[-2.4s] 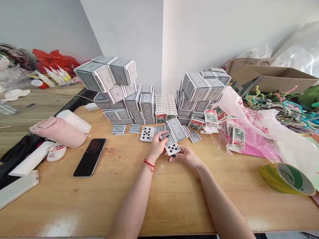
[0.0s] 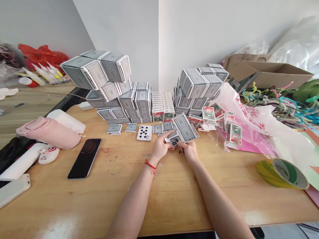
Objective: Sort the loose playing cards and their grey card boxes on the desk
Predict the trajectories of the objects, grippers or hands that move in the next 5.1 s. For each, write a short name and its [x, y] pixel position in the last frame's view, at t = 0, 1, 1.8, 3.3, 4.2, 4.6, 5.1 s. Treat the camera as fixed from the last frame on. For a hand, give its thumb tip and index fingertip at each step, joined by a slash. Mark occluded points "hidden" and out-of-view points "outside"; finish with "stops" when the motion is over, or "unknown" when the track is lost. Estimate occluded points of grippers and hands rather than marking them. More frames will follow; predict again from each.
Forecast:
interlocked grey-backed playing cards: [181, 130] [174, 131] [172, 132] [176, 130] [180, 132] [180, 132] [167, 129]
left hand: [175, 144]/[174, 131] [171, 138]/[170, 141] [171, 137]/[167, 145] [149, 134]/[146, 127] [152, 134]/[147, 127] [150, 136]/[145, 129] [149, 136]/[145, 130]
right hand: [177, 140]/[183, 150] [177, 139]/[175, 142] [173, 143]/[173, 141] [177, 140]/[177, 140] [180, 142]/[180, 143] [179, 143]/[180, 143] [168, 139]/[169, 140]

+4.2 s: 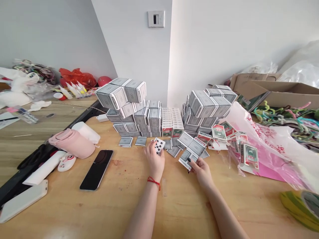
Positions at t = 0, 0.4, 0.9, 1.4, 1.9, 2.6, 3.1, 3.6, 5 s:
interlocked grey-backed playing cards: [190, 149] [190, 150] [177, 146] [177, 147] [182, 149] [182, 153] stops
black spades playing card: [159, 146] [157, 147] [157, 148] [163, 147] [169, 152] [171, 156] [171, 155] [171, 152] [171, 155]
left hand: [161, 149]/[157, 142] [159, 151]/[155, 143] [159, 151]/[156, 145] [164, 152]/[162, 147] [167, 153]/[166, 150] [170, 156]/[171, 151] [170, 156]/[171, 149] [169, 154]/[170, 148] [171, 154]/[172, 146]
right hand: [189, 160]/[190, 161] [189, 161]/[190, 161] [178, 156]/[178, 156] [179, 156]/[178, 152] [186, 152]/[188, 144] [186, 153]/[189, 148] [187, 152]/[191, 150] [187, 150]/[190, 148] [188, 151]/[189, 145]

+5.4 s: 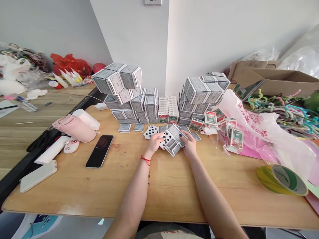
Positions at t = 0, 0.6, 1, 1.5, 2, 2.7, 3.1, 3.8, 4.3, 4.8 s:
interlocked grey-backed playing cards: [175, 139] [175, 140] [173, 142] [171, 149] [171, 151] [171, 152] [171, 150] [172, 150] stops
black spades playing card: [165, 139] [165, 140] [164, 141] [161, 146] [159, 148] [160, 148] [162, 141] [165, 143] stops
left hand: [165, 139]/[169, 135] [165, 138]/[163, 143] [164, 138]/[162, 143] [162, 143]/[158, 147] [161, 146]/[158, 150] [162, 145]/[160, 148] [160, 138]/[161, 141] [165, 139]/[164, 143] [167, 140]/[166, 146] [166, 142]/[165, 147]
right hand: [181, 137]/[182, 131] [181, 138]/[181, 133] [180, 138]/[179, 133] [177, 139]/[175, 137] [174, 143]/[172, 135] [173, 144]/[173, 136] [175, 142]/[179, 135] [175, 143]/[177, 137] unknown

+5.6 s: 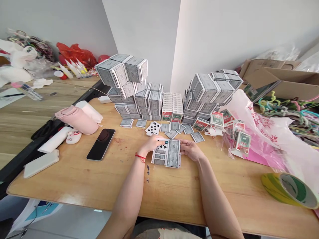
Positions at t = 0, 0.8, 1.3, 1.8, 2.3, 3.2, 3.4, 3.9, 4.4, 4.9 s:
black spades playing card: [162, 145] [164, 143] [164, 143] [164, 145] [164, 146] [164, 143] [165, 143] [165, 144] [165, 143] [169, 143]
left hand: [166, 143]/[164, 146] [165, 142]/[164, 145] [166, 141]/[162, 146] [168, 143]/[162, 147] [171, 143]/[166, 148] [169, 141]/[163, 145] [170, 141]/[163, 146] [171, 141]/[163, 146] [171, 141]/[166, 145] [170, 143]/[171, 142]

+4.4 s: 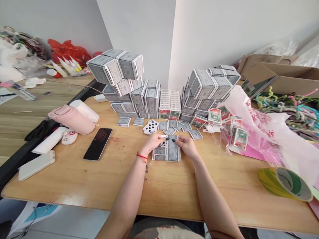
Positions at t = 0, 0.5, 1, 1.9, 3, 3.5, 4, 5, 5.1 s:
interlocked grey-backed playing cards: [168, 149] [171, 151] [169, 153] [169, 152] [170, 150] [170, 150] [171, 150] [168, 141] [167, 141]
black spades playing card: [152, 127] [152, 127] [152, 127] [152, 127] [152, 126] [154, 127] [158, 124] [183, 130] [183, 130]
left hand: [168, 139]/[164, 143] [168, 141]/[169, 140] [174, 144]/[169, 142] [169, 144]/[167, 144] [157, 132]/[158, 127] [155, 132]/[152, 124] [159, 131]/[156, 124] [165, 133]/[166, 133] [165, 135]/[166, 134]
right hand: [174, 141]/[172, 138] [176, 140]/[174, 139] [174, 140]/[172, 139] [174, 141]/[171, 140] [175, 137]/[173, 135] [175, 137]/[173, 135] [177, 136]/[174, 137] [187, 133]/[188, 128] [187, 133]/[187, 132]

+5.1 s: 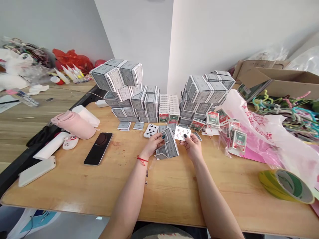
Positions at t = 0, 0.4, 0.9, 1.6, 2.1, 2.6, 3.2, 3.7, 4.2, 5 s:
interlocked grey-backed playing cards: [167, 145] [167, 146] [168, 145] [169, 146] [169, 146] [167, 149] stops
black spades playing card: [182, 133] [183, 134] [187, 133] [188, 134] [185, 137] [183, 140] [183, 142] [182, 142] [180, 142] [178, 141]
left hand: [165, 138]/[166, 137] [166, 139]/[167, 138] [166, 139]/[167, 138] [168, 139]/[168, 139] [167, 139]/[168, 139] [167, 141]/[167, 143] stops
right hand: [186, 136]/[186, 135] [186, 137]/[187, 138] [191, 136]/[191, 137] [191, 137]/[192, 139] [188, 138]/[189, 141] [186, 141]/[188, 142] [187, 143]/[189, 144] [183, 142]/[186, 144] [180, 141]/[181, 143] [178, 140]/[179, 143]

